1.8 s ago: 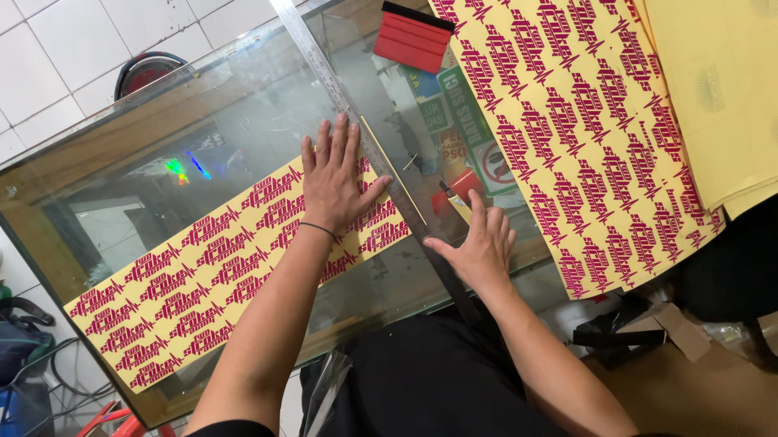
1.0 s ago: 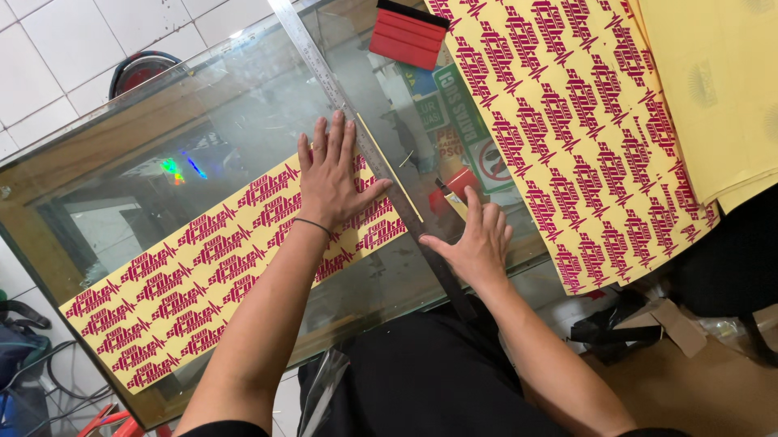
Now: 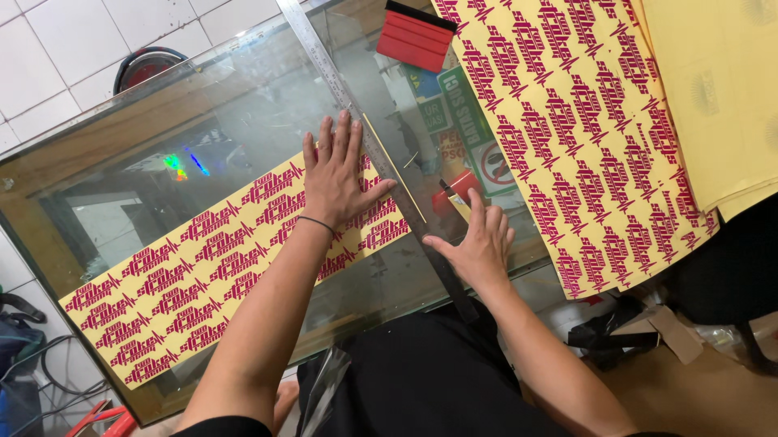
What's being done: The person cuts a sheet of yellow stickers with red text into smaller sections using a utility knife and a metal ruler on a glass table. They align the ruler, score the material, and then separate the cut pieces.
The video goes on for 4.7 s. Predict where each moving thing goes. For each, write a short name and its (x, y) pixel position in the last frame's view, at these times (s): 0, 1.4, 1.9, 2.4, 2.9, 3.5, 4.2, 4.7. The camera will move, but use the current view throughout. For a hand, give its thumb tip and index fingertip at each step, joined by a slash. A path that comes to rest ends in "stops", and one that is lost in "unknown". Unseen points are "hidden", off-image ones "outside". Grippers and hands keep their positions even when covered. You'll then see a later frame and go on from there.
long metal ruler: (372, 146) (375, 147) (375, 146) (377, 147) (378, 144) (372, 138) (371, 143) (418, 91)
yellow utility knife: (458, 203) (456, 204) (457, 205) (411, 152) (368, 133) (420, 216) (456, 274) (491, 200)
yellow sticker sheet with red text: (246, 251) (246, 251) (246, 251) (246, 251) (246, 251) (246, 251) (227, 262) (233, 265)
left hand: (397, 183)/(360, 124) (403, 197)/(358, 124) (404, 198)/(359, 124) (404, 196)/(358, 123) (401, 195)/(360, 124) (406, 195)/(358, 125) (402, 225)/(352, 159) (390, 242)/(346, 180)
right hand: (425, 242)/(473, 190) (424, 242)/(473, 189) (424, 243)/(474, 189) (419, 172)/(421, 146) (384, 147)/(370, 122) (432, 233)/(420, 209) (447, 293)/(456, 260) (477, 209)/(518, 167)

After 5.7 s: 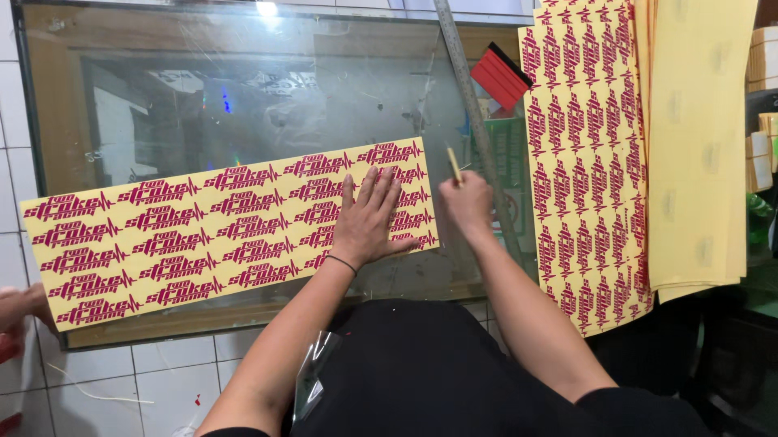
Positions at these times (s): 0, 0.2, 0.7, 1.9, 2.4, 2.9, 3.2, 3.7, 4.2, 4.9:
yellow utility knife: (455, 166) (473, 237) (481, 237) (442, 210) (428, 202) stops
red squeegee with black edge: (501, 75) (501, 75) (501, 75) (501, 75) (469, 66) (193, 180) (331, 225) (249, 227) outside (342, 204)
yellow sticker sheet with red text: (236, 229) (236, 229) (244, 230) (248, 228) (241, 193) (251, 215) stops
left hand: (422, 246)/(400, 182) (422, 243)/(399, 182) (409, 226)/(394, 195) (173, 251)/(103, 222) (158, 210)/(107, 179) (123, 232)/(73, 204) (116, 277)/(57, 258) (183, 315)/(160, 288) (188, 315)/(174, 298) (193, 317)/(161, 290)
right hand: (448, 184)/(449, 183) (461, 253)/(465, 247) (463, 235)/(463, 231) (450, 206)/(455, 204) (470, 99)/(489, 45) (179, 201)/(199, 192) (329, 225)/(346, 216) (257, 230)/(273, 230) (17, 305)/(42, 291) (349, 204)/(375, 194)

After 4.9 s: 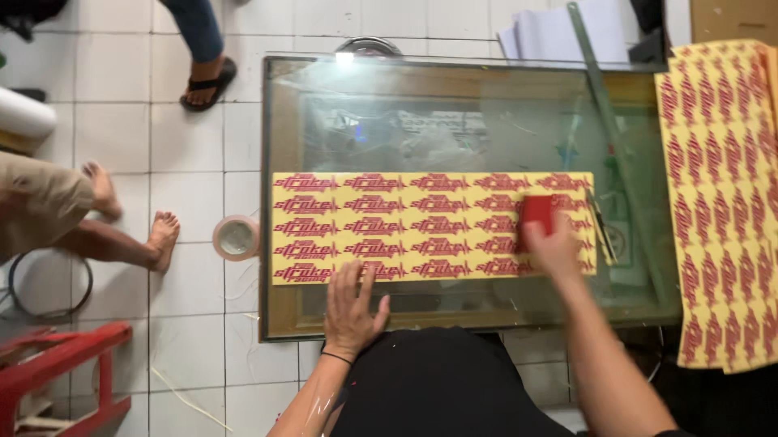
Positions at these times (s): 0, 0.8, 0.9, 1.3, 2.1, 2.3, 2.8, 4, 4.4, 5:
red squeegee with black edge: (536, 221) (573, 143) stops
yellow sticker sheet with red text: (434, 227) (437, 229) (426, 232) (412, 237) (601, 240) (662, 248) (725, 231) stops
yellow sticker sheet with red text: hidden outside outside outside outside outside outside outside outside (697, 22)
left hand: (387, 297)/(373, 267) (350, 233)/(281, 215) (334, 235)/(267, 220) (293, 232)/(256, 219) (522, 124)/(512, 107) (626, 104)/(626, 88) (673, 250)/(704, 238) outside outside (563, 48)/(530, 49)
right hand: (527, 224)/(545, 221) (542, 242)/(565, 227) (542, 254)/(569, 245) (553, 243)/(578, 249) (683, 364)/(689, 362) (695, 393)/(694, 390) (728, 326)/(760, 326) outside outside (773, 130)/(732, 119)

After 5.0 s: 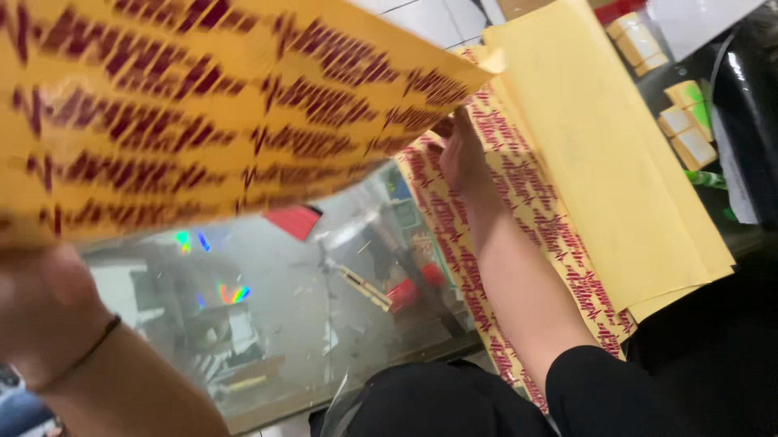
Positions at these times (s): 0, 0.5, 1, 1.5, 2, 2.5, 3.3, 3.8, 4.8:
yellow utility knife: (362, 286) (363, 272) (363, 258) (373, 235) stops
red squeegee with black edge: (294, 220) (294, 220) (294, 220) (294, 220) (294, 220) (291, 184) (193, 279) (364, 286) (236, 313)
yellow sticker sheet with red text: (219, 109) (78, 373) (215, 351) (187, 356) (217, 334) stops
left hand: (41, 246)/(12, 265) outside (73, 416)/(84, 418) (77, 422)/(85, 428) (107, 424)/outside (222, 354)/(185, 333) (212, 353)/(183, 333) (214, 353)/(189, 331) (221, 340)/(199, 315)
right hand: (459, 108)/(434, 105) (328, 238)/(336, 226) (374, 256)/(389, 239) (349, 308)/(374, 309) (347, 244)/(363, 229) (311, 195)/(309, 180) (202, 289)/(217, 278) (365, 288)/(383, 286) (253, 315)/(251, 304)

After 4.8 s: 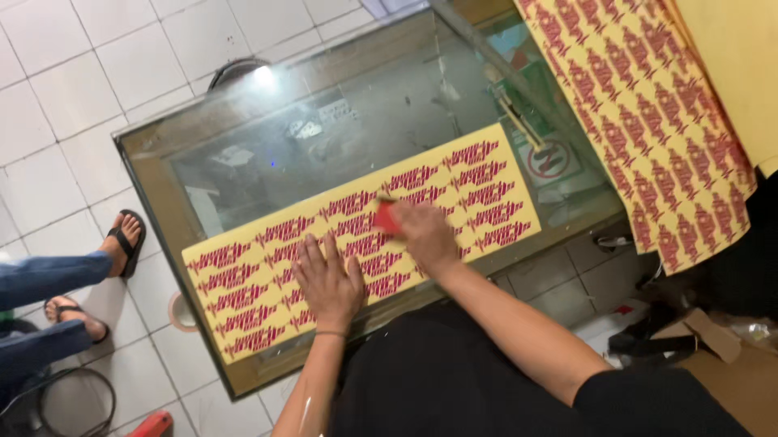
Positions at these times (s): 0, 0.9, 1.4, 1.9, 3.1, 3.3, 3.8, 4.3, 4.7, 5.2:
red squeegee with black edge: (389, 216) (396, 203) (204, 268) (338, 244) (155, 391) (298, 320) (151, 399) (368, 266) (506, 210) (401, 207)
left hand: (356, 254)/(328, 230) (414, 205)/(407, 215) (203, 255)/(205, 271) (346, 232)/(345, 246) (160, 370)/(168, 384) (292, 306)/(298, 316) (153, 383)/(159, 401) (362, 289)/(362, 275) (357, 276)/(340, 258) (363, 236)/(351, 217)
right hand: (394, 221)/(390, 211) (441, 201)/(446, 177) (439, 207)/(444, 184) (438, 205)/(444, 182) (438, 203)/(443, 180) (439, 203)/(445, 180) (439, 200)/(444, 180) (394, 281)/(367, 254) (519, 231)/(510, 200) (412, 214)/(404, 200)

